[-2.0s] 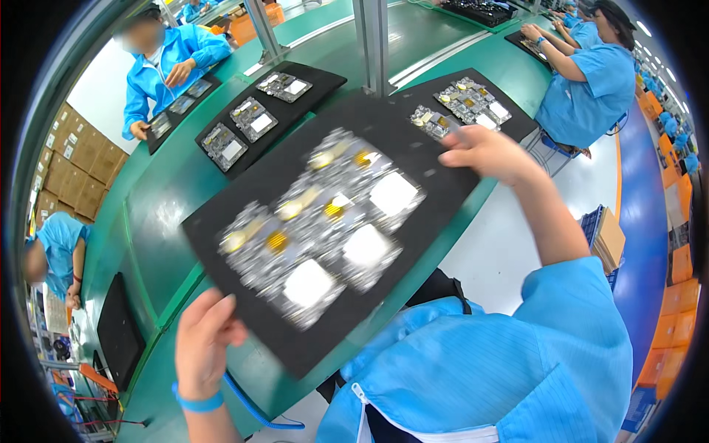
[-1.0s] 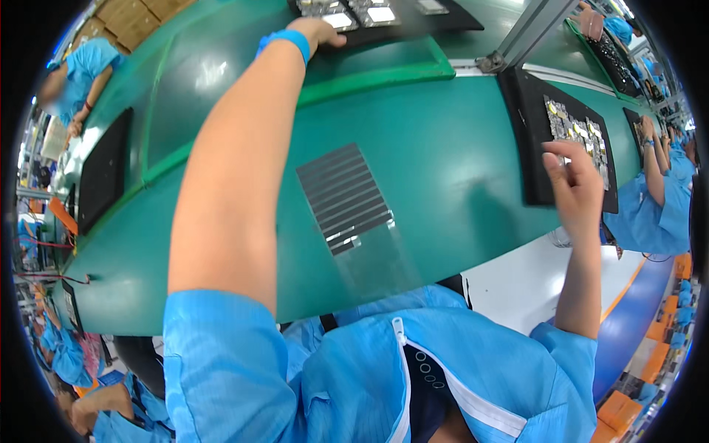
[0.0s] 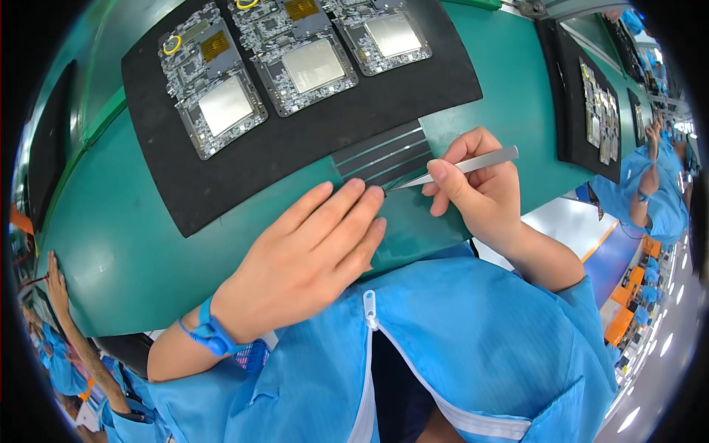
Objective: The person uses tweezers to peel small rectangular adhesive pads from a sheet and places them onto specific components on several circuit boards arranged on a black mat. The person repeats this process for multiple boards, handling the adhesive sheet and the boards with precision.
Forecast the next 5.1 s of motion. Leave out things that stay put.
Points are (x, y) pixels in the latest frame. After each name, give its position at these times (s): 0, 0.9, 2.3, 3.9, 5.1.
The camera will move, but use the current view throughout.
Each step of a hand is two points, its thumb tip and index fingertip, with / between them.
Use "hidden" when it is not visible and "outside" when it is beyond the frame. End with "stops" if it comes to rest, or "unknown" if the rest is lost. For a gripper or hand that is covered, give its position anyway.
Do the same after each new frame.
metal tweezers: (460, 168) (439, 61) (445, 7) (441, 13) (440, 45)
small black adhesive pad: hidden (362, 78) (378, 15) (363, 22) (363, 22)
left hand: (356, 269)/(372, 228) (336, 234)/(350, 186) (385, 112)/(391, 60) (385, 114)/(380, 60) (383, 116)/(379, 60)
right hand: (435, 164)/(446, 162) (446, 44)/(444, 50) outside/(438, 2) outside/(439, 6) (404, 42)/(428, 34)

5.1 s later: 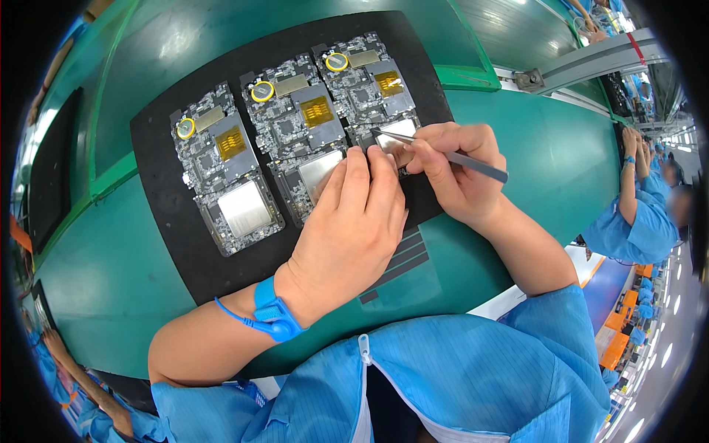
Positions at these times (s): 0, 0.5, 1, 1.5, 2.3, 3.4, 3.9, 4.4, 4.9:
metal tweezers: (445, 155) (469, 162) (442, 284) (439, 279) (384, 134) (402, 132) (390, 163) (412, 156) (401, 154)
small black adhesive pad: hidden hidden hidden (371, 294) (308, 168) (322, 150) (317, 158) stops
left hand: (387, 214)/(386, 163) (387, 218)/(389, 170) (355, 330)/(363, 313) (359, 332)/(361, 316) (323, 247)/(322, 200) (335, 232)/(334, 190) (338, 238)/(331, 195) (365, 281)/(372, 242) (339, 235)/(331, 192)
right hand: (412, 150)/(435, 143) (448, 159)/(467, 149) (427, 288)/(440, 277) (430, 282)/(440, 271) (379, 117)/(382, 119) (389, 131)/(402, 120) (367, 164)/(379, 160) (397, 155)/(413, 139) (374, 153)/(387, 147)

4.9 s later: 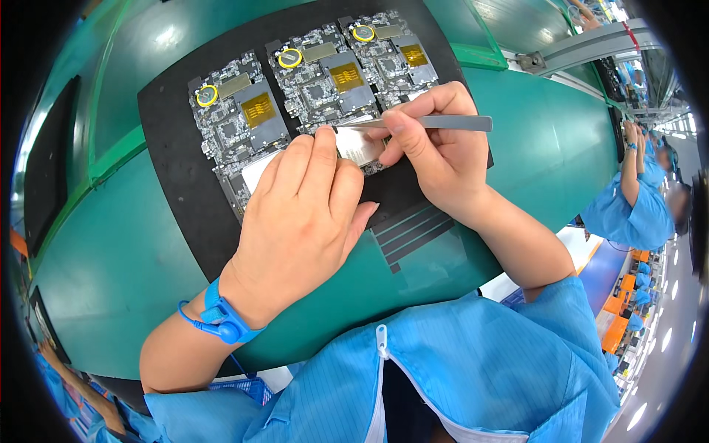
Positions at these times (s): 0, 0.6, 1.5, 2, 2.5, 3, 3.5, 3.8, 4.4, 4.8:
metal tweezers: (419, 123) (404, 149) (452, 260) (453, 256) (377, 128) (328, 145) (328, 144) (329, 144) (335, 154) (324, 166)
small black adhesive pad: (395, 268) (395, 268) (395, 268) (388, 272) (276, 167) (243, 182) (243, 178) (250, 174) stops
left hand: (353, 211)/(345, 163) (382, 275)/(377, 249) (390, 347)/(397, 296) (387, 352)/(400, 296) (308, 276)/(274, 200) (327, 264)/(294, 205) (325, 265)/(292, 205) (322, 265)/(291, 206) (315, 271)/(291, 207) (316, 271)/(285, 216)
right hand: (391, 122)/(403, 116) (366, 150)/(388, 137) (443, 262)/(453, 251) (445, 257)/(455, 247) (381, 104)/(393, 95) (317, 134)/(342, 124) (316, 132)/(341, 123) (314, 136)/(340, 125) (317, 156)/(342, 140) (302, 173)/(328, 159)

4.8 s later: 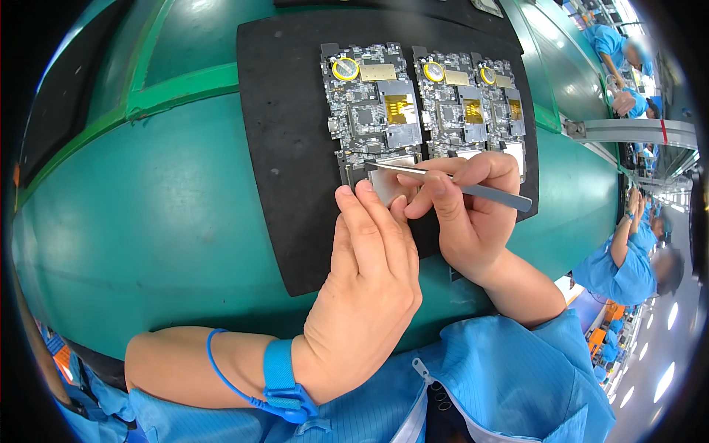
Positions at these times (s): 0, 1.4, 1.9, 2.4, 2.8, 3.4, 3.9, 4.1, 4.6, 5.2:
black foam mat with three circuit boards: (397, 138) (387, 130) (528, 201) (573, 201) (582, 206) stops
black foam mat with three circuit boards: (388, 4) (388, 4) (388, 4) outside (431, 104) (399, 150) stops
metal tweezers: (452, 183) (537, 141) (587, 238) (574, 243) (553, 250) (530, 255) (529, 254) (530, 254) (540, 246) (540, 149)
small black adhesive pad: hidden hidden hidden hidden hidden hidden hidden (477, 255) (492, 253) (496, 155)
left hand: (387, 271)/(382, 214) (237, 152)/(235, 159) (522, 202)/(508, 204) (392, 5)/(387, 2) (422, 197)/(436, 186) (448, 306)/(479, 270) (451, 307)/(480, 271) (451, 306)/(480, 270) (449, 307)/(481, 271) (481, 241)/(503, 195)
right hand: (431, 182)/(454, 178) (527, 150)/(511, 147) (580, 235)/(575, 234) (625, 211)/(623, 209) (568, 240)/(551, 240) (523, 250)/(524, 248) (524, 248)/(527, 247) (526, 249)/(528, 247) (543, 240)/(541, 235) (547, 136)/(539, 139)

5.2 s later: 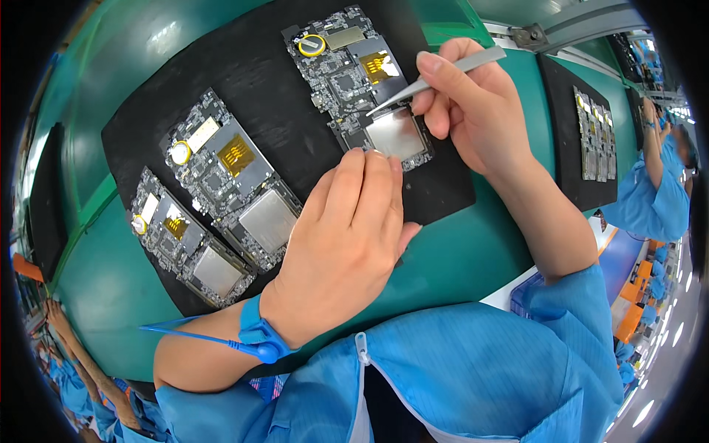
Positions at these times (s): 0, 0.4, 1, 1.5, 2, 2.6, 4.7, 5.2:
metal tweezers: (436, 80) (440, 83) (438, 87) (444, 89) (464, 142) (488, 132) (320, 159) (319, 161)
left hand: (395, 233)/(396, 169) (392, 232)/(393, 168) (389, 232)/(390, 169) (391, 232)/(392, 171) (395, 235)/(387, 168) (393, 253)/(389, 202) (310, 275)/(284, 241) (311, 275)/(285, 241)
right hand: (432, 57)/(437, 66) (432, 62)/(440, 73) (428, 66)/(438, 75) (420, 75)/(437, 77) (425, 136)/(448, 130) (460, 123)/(496, 104) (303, 138)/(330, 124) (303, 139)/(328, 127)

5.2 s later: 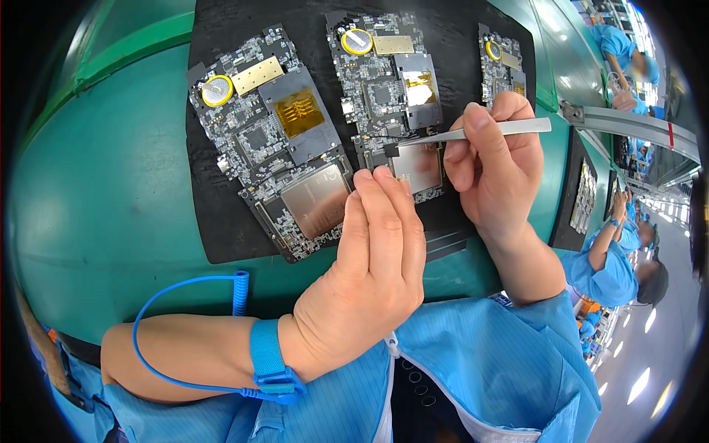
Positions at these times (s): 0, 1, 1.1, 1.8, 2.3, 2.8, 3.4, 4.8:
metal tweezers: (474, 133) (487, 148) (486, 179) (479, 194) (519, 250) (512, 240) (510, 241) (403, 160)
small black adhesive pad: hidden hidden hidden hidden hidden (454, 238) (456, 239) (296, 194)
left hand: (391, 235)/(387, 190) (385, 215)/(394, 199) (384, 221)/(391, 199) (376, 236)/(384, 187) (402, 307)/(432, 275) (409, 306)/(441, 264) (412, 302)/(440, 262) unknown
right hand: (481, 110)/(491, 113) (467, 132)/(493, 134) (456, 157)/(481, 171) (450, 181)/(478, 182) (519, 240)/(533, 238) (513, 230)/(520, 228) (509, 231)/(517, 229) (398, 135)/(423, 126)

